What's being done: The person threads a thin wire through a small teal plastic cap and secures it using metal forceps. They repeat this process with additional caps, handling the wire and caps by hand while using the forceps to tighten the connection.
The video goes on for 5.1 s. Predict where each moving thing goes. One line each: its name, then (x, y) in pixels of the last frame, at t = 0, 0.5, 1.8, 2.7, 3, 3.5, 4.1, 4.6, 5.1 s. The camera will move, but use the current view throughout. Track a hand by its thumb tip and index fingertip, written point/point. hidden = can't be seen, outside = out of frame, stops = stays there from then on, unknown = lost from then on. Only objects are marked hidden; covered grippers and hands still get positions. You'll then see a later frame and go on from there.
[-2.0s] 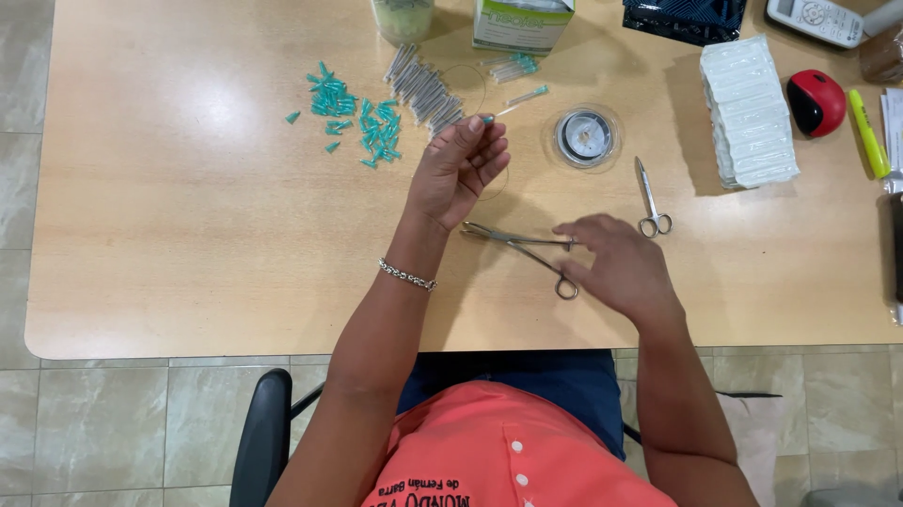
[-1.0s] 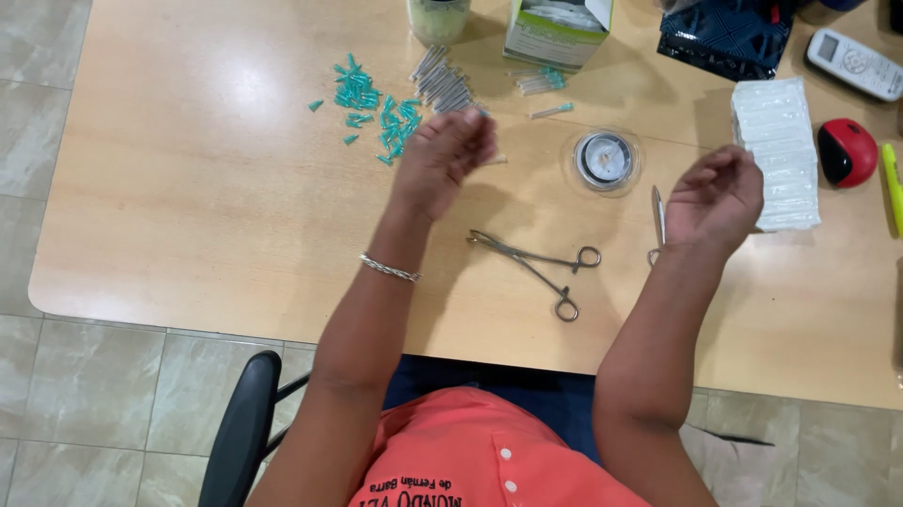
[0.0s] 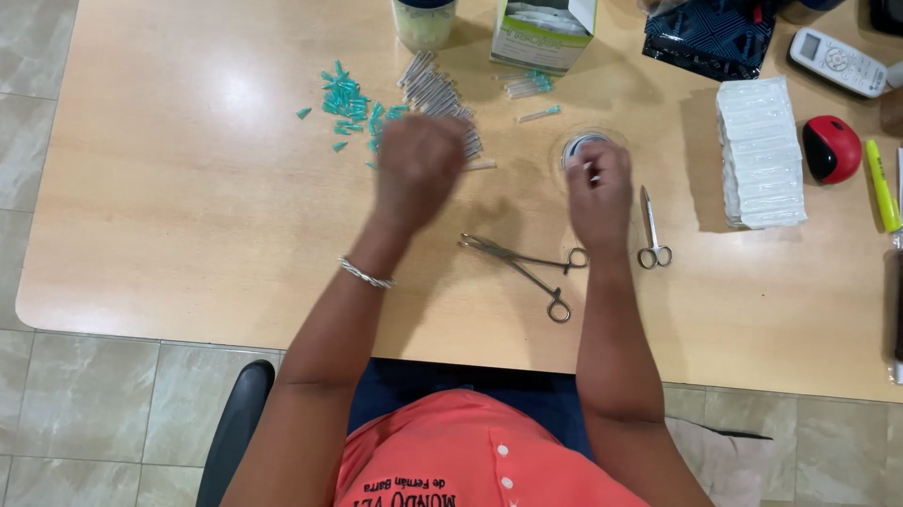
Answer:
thin wire: hidden (621, 222) (544, 140) (613, 214) stops
left hand: (458, 136)/(464, 136) (529, 197)/(537, 194) (499, 170)/(491, 152) (518, 199)/(509, 173) (518, 189)/(515, 186) (516, 199)/(516, 191) stops
right hand: (577, 160)/(583, 164) (533, 196)/(533, 191) (539, 177)/(540, 172) (522, 179)/(521, 184) (529, 180)/(530, 187) (532, 173)/(526, 177) (532, 175)/(529, 181) (531, 178)/(528, 183) (525, 182)/(524, 184)

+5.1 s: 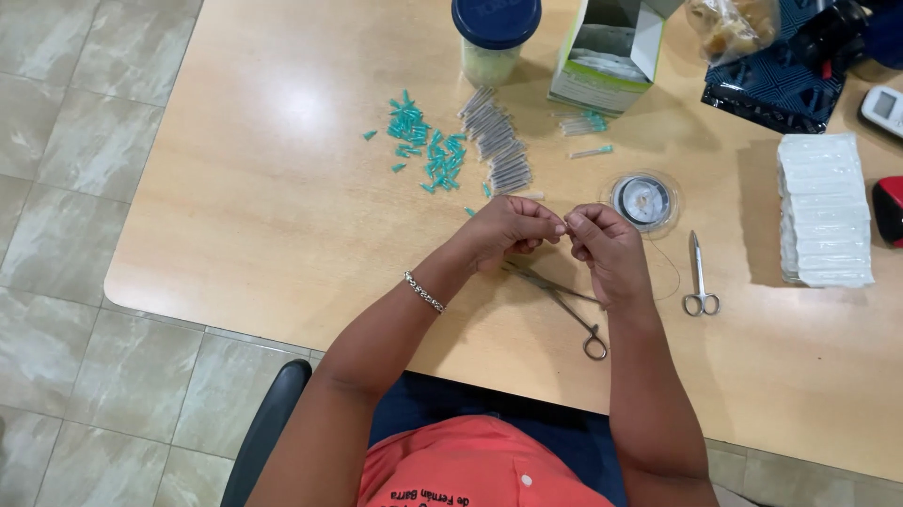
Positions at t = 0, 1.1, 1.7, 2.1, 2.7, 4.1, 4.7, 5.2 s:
metal forceps: (556, 294) (556, 294) (556, 294) (556, 294) (556, 294) (556, 298) (566, 306) (557, 254)
thin wire: (660, 253) (666, 256) (665, 256) (665, 256) (663, 257) (595, 206) (572, 177) (571, 188)
left hand: (558, 234)/(560, 226) (561, 234)/(562, 229) (560, 235)/(562, 230) (560, 236)/(562, 231) (561, 234)/(560, 228) (545, 205)/(543, 200) (535, 193)/(537, 187) (547, 198)/(547, 192)
right hand: (574, 218)/(573, 219) (587, 210)/(583, 212) (591, 209)/(587, 211) (592, 208)/(589, 212) (585, 214)/(576, 217) (594, 350)/(603, 306) (578, 370)/(608, 335) (573, 339)/(519, 310)

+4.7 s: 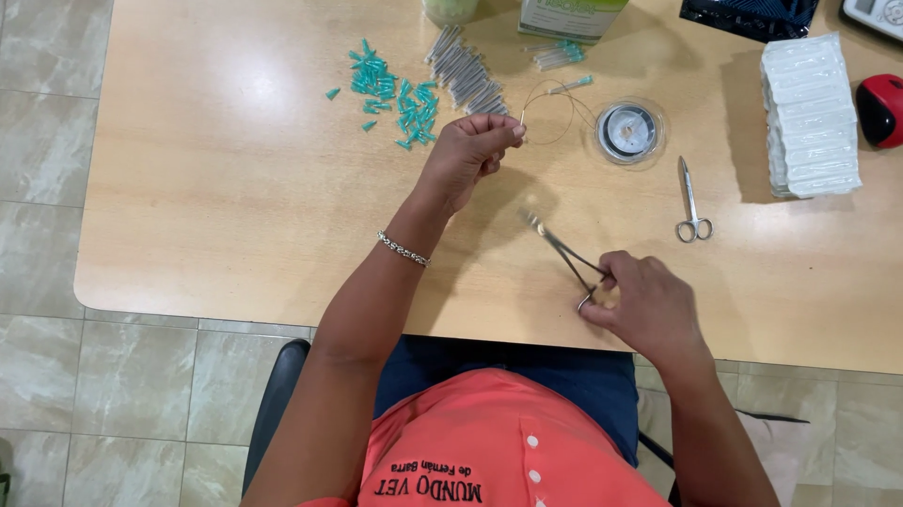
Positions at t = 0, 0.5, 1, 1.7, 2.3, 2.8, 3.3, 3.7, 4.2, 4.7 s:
metal forceps: (563, 251) (549, 195) (549, 162) (551, 161) (550, 167) (547, 164) (535, 163) (528, 168) (540, 151) (538, 145)
thin wire: (556, 111) (556, 123) (560, 121) (562, 122) (562, 125) (558, 124) (557, 124) (546, 87) (550, 127) (562, 141)
left hand: (519, 133)/(520, 128) (533, 137)/(532, 131) (537, 140)/(536, 132) (534, 147)/(536, 129) (534, 148)/(538, 131) (533, 142)/(537, 129) (514, 115)/(518, 106) (493, 101)/(495, 95) (522, 124)/(521, 114) (524, 132)/(525, 121)
right hand: (582, 311)/(608, 273) (576, 280)/(516, 260) (599, 240)/(518, 232) (597, 236)/(526, 237) (536, 234)/(538, 251) (534, 227)/(533, 246) (560, 234)/(512, 237) (568, 240)/(511, 247) (585, 218)/(518, 233) (592, 207)/(521, 229)

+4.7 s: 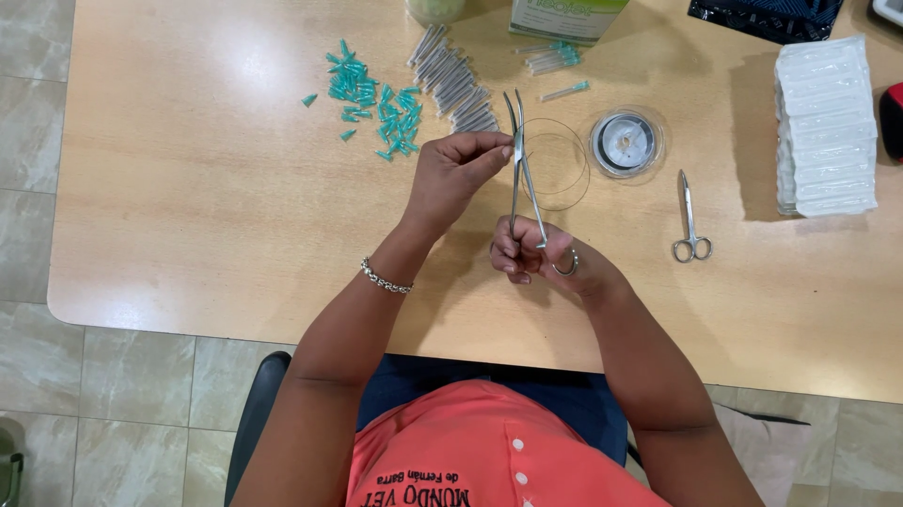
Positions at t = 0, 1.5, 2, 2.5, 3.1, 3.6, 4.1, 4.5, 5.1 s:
metal forceps: (522, 170) (527, 180) (533, 185) (530, 185) (530, 191) (529, 189) (527, 189) (528, 195) (540, 255)
thin wire: (550, 162) (542, 155) (532, 138) (532, 135) (537, 132) (537, 137) (538, 137) (536, 139) (539, 148)
left hand: (510, 151)/(512, 138) (483, 129)/(484, 119) (482, 136)/(482, 122) (489, 136)/(486, 120) (492, 155)/(493, 138) (491, 157)/(492, 142) (486, 155)/(489, 144) (486, 153)/(487, 141) (477, 150)/(482, 134)
right hand: (578, 241)/(506, 252) (516, 254)/(516, 255) (524, 266)/(560, 250) (519, 263)/(556, 249) (522, 257)/(561, 243) (520, 252)/(565, 239) (520, 248)/(562, 240) (517, 260)/(563, 248) (557, 313)/(587, 265)

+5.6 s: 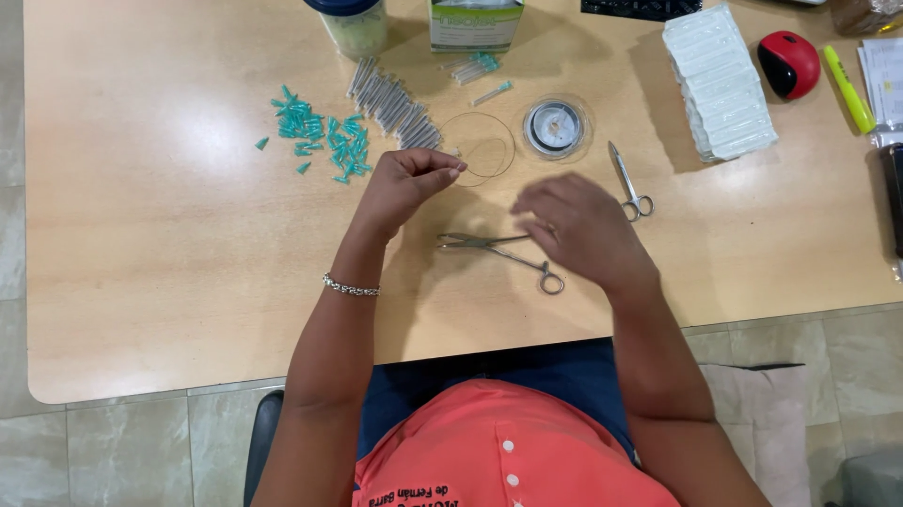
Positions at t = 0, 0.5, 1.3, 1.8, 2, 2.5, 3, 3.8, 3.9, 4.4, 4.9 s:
thin wire: (478, 146) (480, 141) (475, 162) (481, 187) (489, 181) (487, 175) (479, 172) (497, 165) (486, 153) stops
left hand: (459, 172)/(462, 160) (463, 180)/(469, 173) (475, 185)/(476, 178) (469, 172)/(470, 152) (483, 194)/(490, 172) (481, 195)/(490, 170) (473, 183)/(482, 159) (477, 190)/(485, 166) (471, 176)/(477, 152) (478, 162)/(479, 138) (479, 166)/(483, 150)
right hand: (518, 226)/(513, 208) (479, 158)/(480, 165) (477, 160)/(477, 164) (473, 170)/(473, 170) (489, 150)/(489, 153) (488, 156)/(489, 159) (480, 161)/(480, 167) (503, 141)/(502, 142) (504, 141)/(501, 142) (501, 157)/(506, 159) (501, 153)/(504, 154)

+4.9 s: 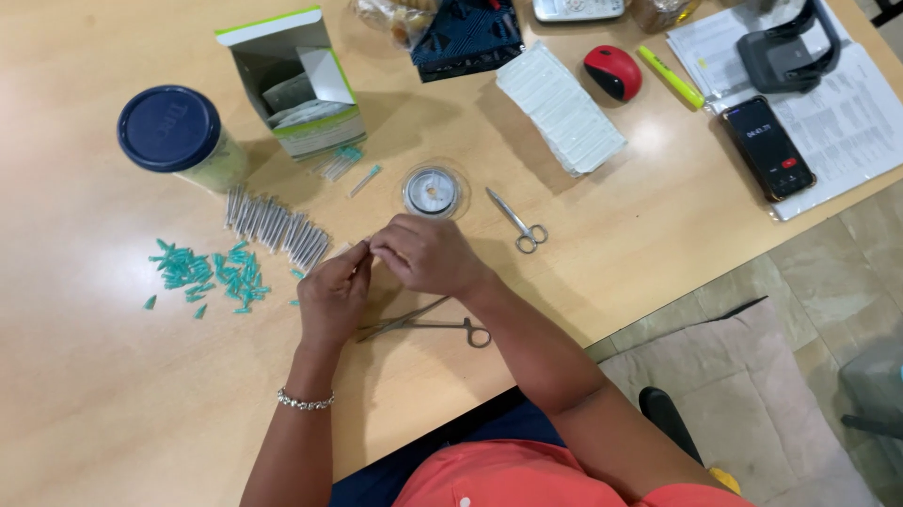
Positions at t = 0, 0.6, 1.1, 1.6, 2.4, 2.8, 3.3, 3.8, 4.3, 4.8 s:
thin wire: (370, 248) (373, 253) (349, 249) (344, 249) (359, 280) (366, 279) (364, 264) (362, 263) (363, 265) (346, 266)
left hand: (368, 257)/(365, 243) (378, 271)/(375, 252) (359, 256)/(356, 240) (359, 256)/(351, 238) (378, 295)/(361, 264) (377, 293)/(363, 261) (368, 273)/(356, 251) (368, 269)/(355, 249) (364, 273)/(352, 255) (359, 274)/(343, 257)
right hand: (376, 247)/(378, 247) (371, 237)/(369, 235) (364, 251)/(358, 256) (361, 259)/(350, 258) (365, 297)/(351, 283) (369, 278)/(370, 277) (368, 257)/(369, 260) (360, 301)/(333, 251) (365, 278)/(342, 261) (356, 267)/(348, 266)

